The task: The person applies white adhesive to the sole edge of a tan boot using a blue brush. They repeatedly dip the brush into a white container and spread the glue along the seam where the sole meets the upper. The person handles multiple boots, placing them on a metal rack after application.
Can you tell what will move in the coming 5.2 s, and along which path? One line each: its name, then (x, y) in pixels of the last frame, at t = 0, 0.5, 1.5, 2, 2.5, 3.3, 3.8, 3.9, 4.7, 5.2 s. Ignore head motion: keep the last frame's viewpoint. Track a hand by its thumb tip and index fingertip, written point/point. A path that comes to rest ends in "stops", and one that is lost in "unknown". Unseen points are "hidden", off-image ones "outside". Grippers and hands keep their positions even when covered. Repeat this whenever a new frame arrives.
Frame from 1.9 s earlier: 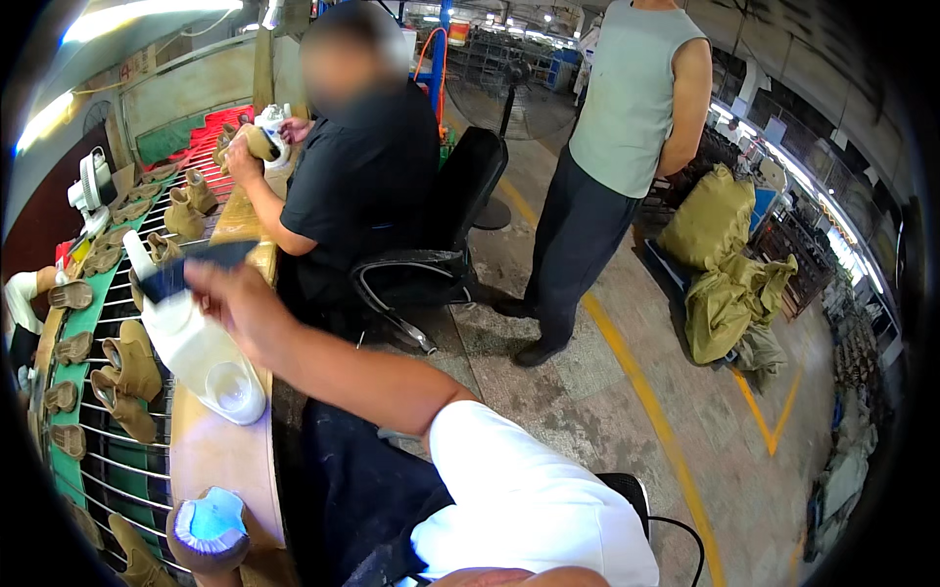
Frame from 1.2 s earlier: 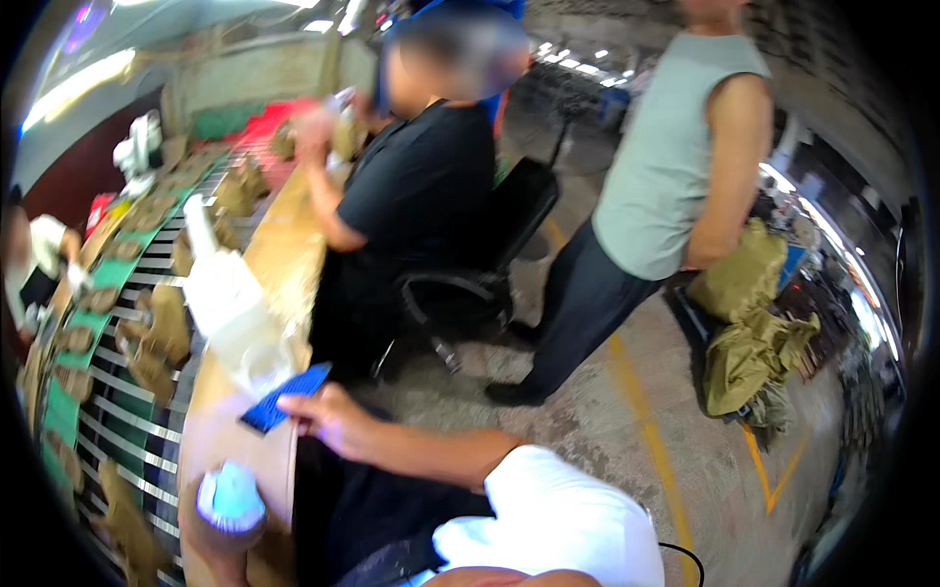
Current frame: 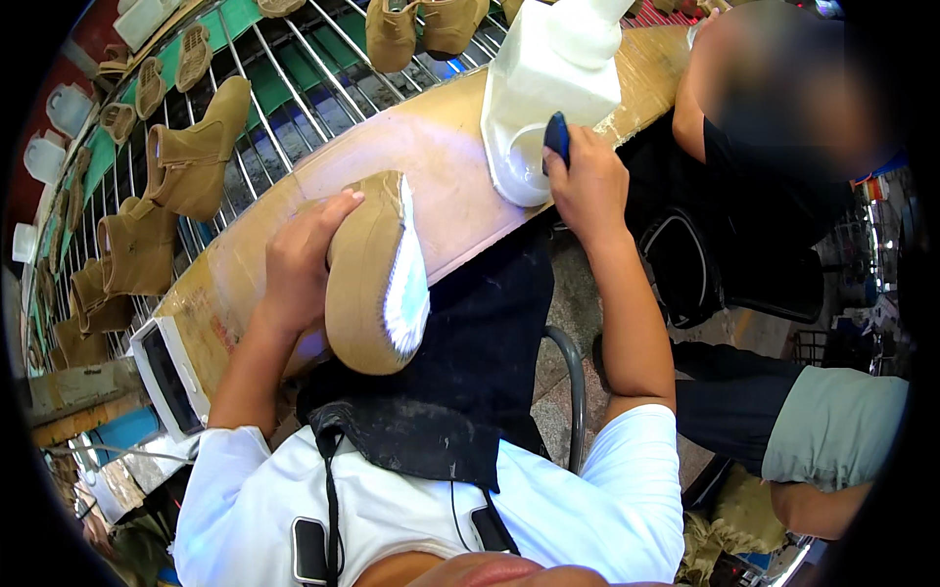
blue glue brush: (557, 142) (539, 152) (463, 199) (465, 202) (470, 229) (480, 222) (511, 222) (503, 238) (527, 246) (592, 249)
tan suede boot: (374, 273) (373, 280) (377, 289) (375, 293) (374, 291) (378, 289) (387, 287) (389, 287) (400, 269) (434, 245)
left hand: (363, 249)/(358, 194) (362, 259)/(354, 212) (375, 285)/(369, 239) (373, 286)/(370, 247) (369, 283)/(369, 246) (372, 279)/(375, 242) (376, 273)/(386, 228) (375, 269)/(387, 223) (379, 253)/(380, 195) (380, 229)/(392, 169)
right hand: (551, 152)/(568, 147) (533, 161)/(541, 146) (478, 181)/(471, 182) (469, 194)/(466, 191) (474, 226)/(470, 210) (482, 224)/(482, 209) (516, 216)/(514, 205) (505, 237)/(502, 224) (549, 267)/(532, 239) (620, 292)/(607, 243)

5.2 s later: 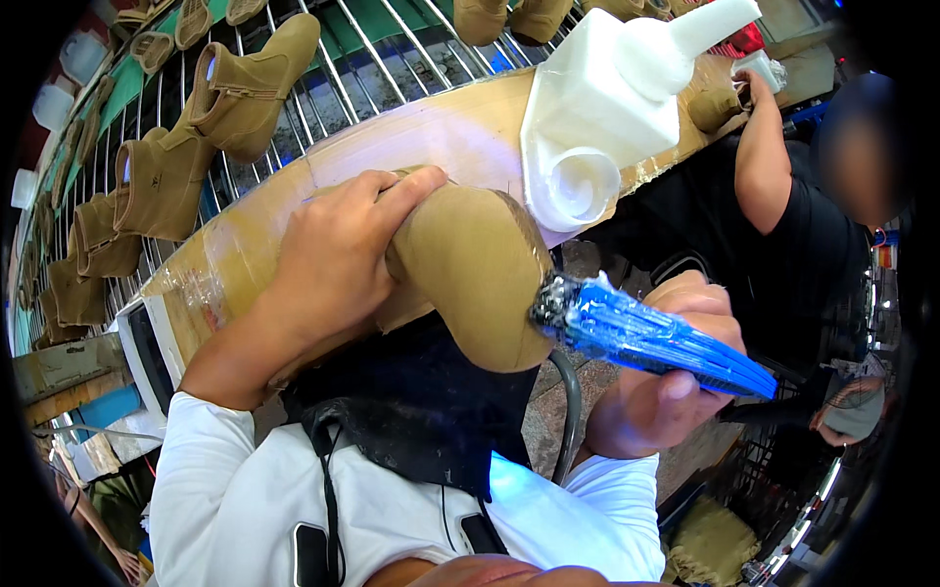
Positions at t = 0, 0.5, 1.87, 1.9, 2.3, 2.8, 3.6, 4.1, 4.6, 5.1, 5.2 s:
blue glue brush: (651, 336) (666, 271) (562, 205) (564, 215) (562, 298) (538, 347) (581, 297) (595, 273) (612, 200) (554, 267) (534, 275)
tan suede boot: (463, 271) (477, 190) (397, 300) (396, 298) (384, 285) (381, 283) (382, 287) (395, 289) (352, 289) stops
left hand: (404, 242)/(428, 179) (414, 214)/(443, 123) (375, 365)/(384, 236) (374, 364)/(383, 235) (372, 344)/(382, 206) (367, 315)/(388, 202) (381, 308)/(393, 209) (397, 335)/(395, 216) (337, 288)/(357, 213) (344, 262)/(362, 214) (349, 268)/(364, 214)
right hand: (673, 396)/(662, 325) (671, 324)/(687, 261) (585, 207)/(581, 185) (586, 217)/(585, 189) (573, 331)/(566, 278) (534, 376)/(550, 328) (572, 306)/(585, 276) (588, 288)/(593, 250) (606, 204)/(617, 189) (564, 270)/(568, 247) (539, 292)/(543, 256)

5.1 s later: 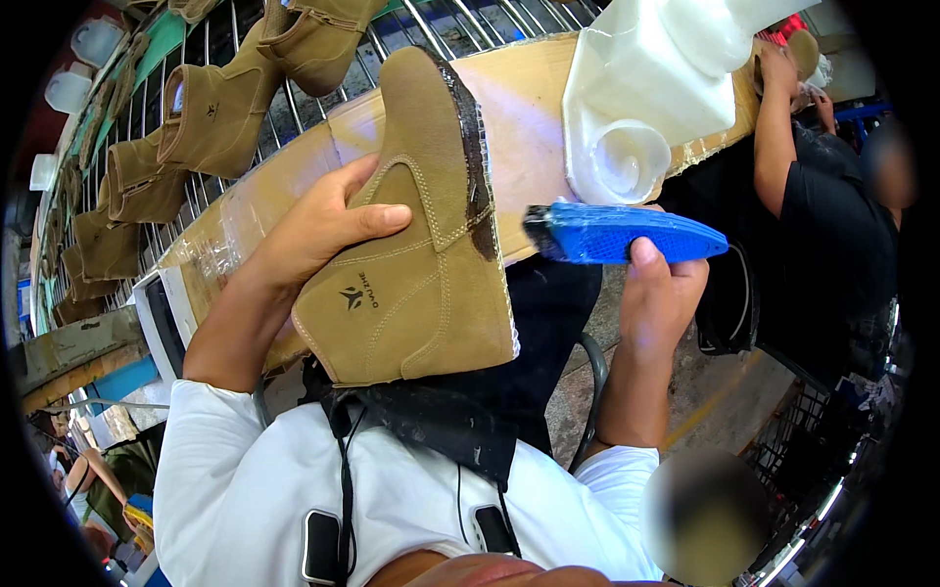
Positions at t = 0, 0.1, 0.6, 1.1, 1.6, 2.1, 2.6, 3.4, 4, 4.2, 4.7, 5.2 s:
blue glue brush: (624, 235) (612, 239) (611, 277) (620, 321) (628, 373) (629, 376) (632, 353) (611, 296) (718, 252) (717, 240) (706, 242) (708, 273)
tan suede boot: (419, 242) (419, 248) (405, 257) (395, 253) (388, 268) (358, 272) (373, 267) (349, 200) outside outside stops
tan suede boot: (319, 40) (319, 40) (319, 40) (319, 40) (319, 40) (319, 40) (319, 40) (319, 40) (319, 40) (319, 40) outside outside
tan suede boot: (220, 114) (220, 114) (220, 114) (220, 114) (220, 114) (220, 114) (220, 114) (220, 114) (220, 114) (220, 114) (220, 114) (286, 56)
left hand: (412, 213)/(422, 169) (417, 220)/(426, 169) (405, 214)/(420, 167) (370, 179)/(400, 162) (341, 153)/(400, 155) (326, 186)/(394, 175) (362, 235)/(411, 217) (324, 126)/(370, 118) outside outside (416, 2)/outside (325, 57)/outside
right hand: (637, 239)/(638, 216) (618, 257)/(621, 221) (616, 293)/(616, 262) (622, 351)/(622, 305) (609, 393)/(650, 351) (628, 401)/(653, 378) (655, 380)/(661, 335) (615, 325)/(609, 285) (738, 274)/(734, 248) (737, 262)/(732, 236) (729, 266)/(724, 239) (726, 288)/(717, 273)

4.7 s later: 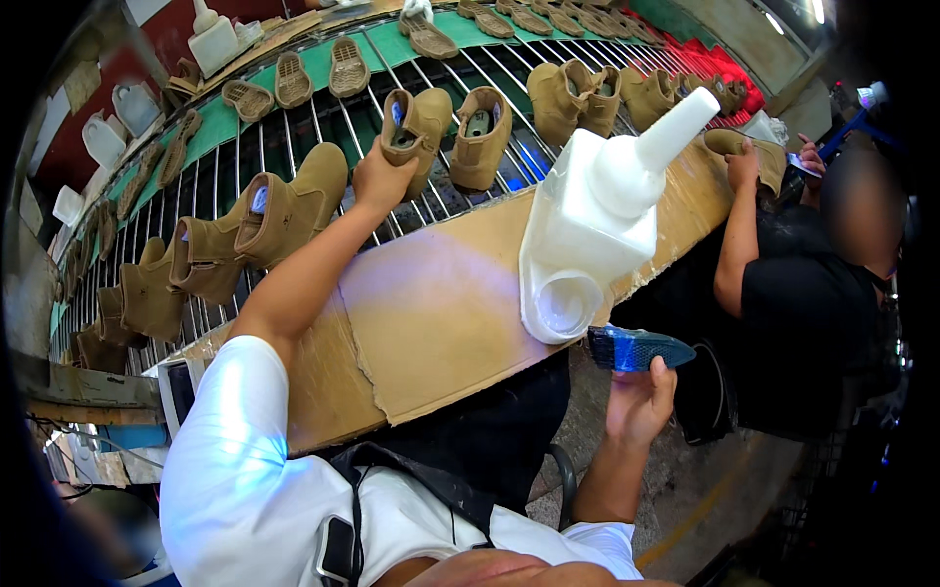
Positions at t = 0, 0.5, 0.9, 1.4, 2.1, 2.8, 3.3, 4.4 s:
blue glue brush: (639, 349) (643, 373) (656, 361) (647, 313) (574, 287) (592, 324) (476, 300) (492, 397)
tan suede boot: (413, 136) (428, 152) stops
tan suede boot: (291, 208) (311, 207) (312, 177) (385, 318) (356, 364) (385, 414) (387, 411) (393, 413)
left hand: (413, 162)/(390, 136) (339, 201)/(316, 139) (318, 183)/(293, 103) (408, 350)/(316, 254) (359, 345)/(365, 305) (380, 383)/(379, 354) (388, 396)/(392, 377) (388, 393)/(400, 381)
right hand: (661, 363)/(655, 343) (661, 381)/(652, 371) (672, 371)/(660, 365) (640, 311)/(644, 308) (567, 292)/(576, 281) (604, 314)/(598, 313) (481, 291)/(479, 295) (495, 404)/(493, 386)

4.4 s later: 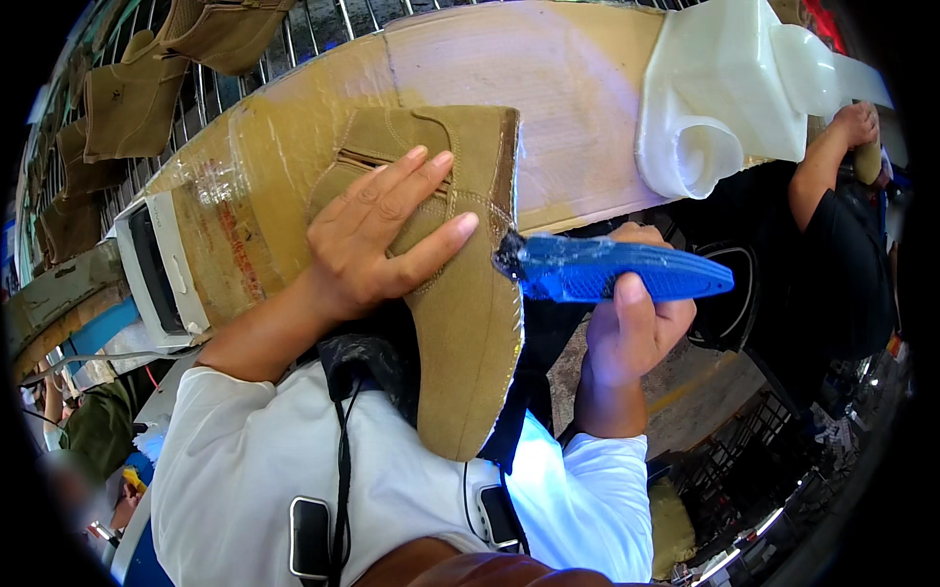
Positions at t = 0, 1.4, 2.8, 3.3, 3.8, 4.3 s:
blue glue brush: (614, 270) (706, 339) (770, 226) (721, 209) (718, 152) (711, 278)
tan suede boot: (448, 264) (519, 265) (444, 16) (472, 205) (501, 237) (519, 219)
left hand: (439, 227)/(470, 215) (457, 197)/(537, 151) (431, 125)/(459, 11) (465, 254)/(476, 124) (465, 325)/(495, 155) (492, 306)/(515, 127)
right hand: (625, 287)/(612, 250) (741, 385)/(709, 318) (768, 225)/(775, 216) (724, 210)/(717, 205) (744, 159)/(730, 148) (728, 323)/(718, 257)

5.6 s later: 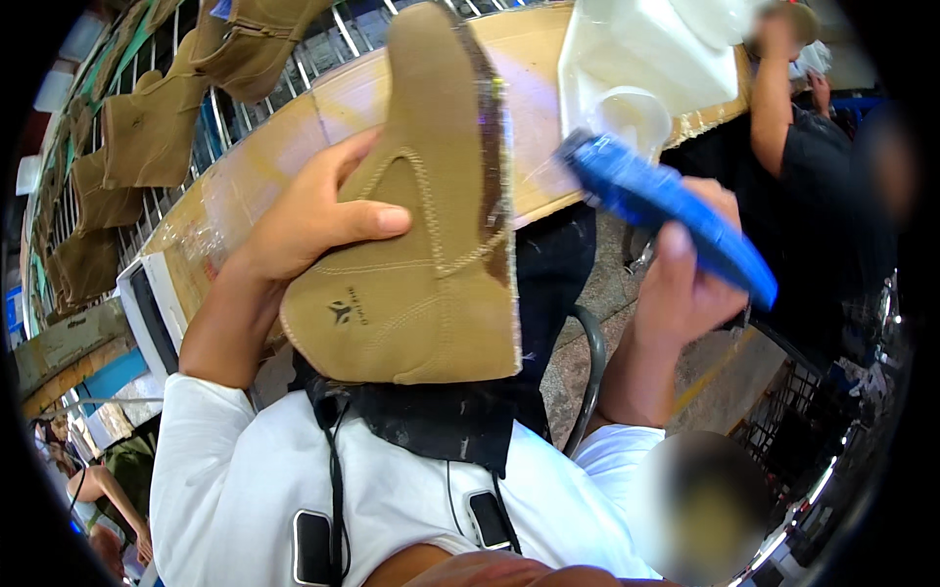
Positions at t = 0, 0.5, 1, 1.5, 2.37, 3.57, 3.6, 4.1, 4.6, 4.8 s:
blue glue brush: (668, 214) (663, 186) (619, 255) (653, 334) (696, 311) (721, 188) (720, 187) (713, 184) (698, 156) (649, 121)
tan suede boot: (426, 227) (402, 222) (414, 229) (400, 229) (388, 241) outside outside outside stops
tan suede boot: (151, 126) (151, 126) (151, 126) (151, 126) (151, 126) (151, 126) (151, 126) (151, 126) (144, 113) (86, 123)
left hand: (409, 215)/(424, 137) (380, 172)/(402, 145) (391, 167)/(417, 151) (349, 131)/(407, 131) (377, 171)/(446, 158) outside outside outside (156, 132)/(137, 104) (141, 166)/(114, 133)
right hand: (660, 221)/(673, 195) (658, 187)/(659, 180) (636, 280)/(627, 236) (644, 376)/(675, 304) (700, 332)/(733, 288) (741, 212)/(729, 190) (741, 210)/(729, 188) (733, 206)/(723, 183) (688, 154)/(696, 154) (646, 129)/(661, 128)

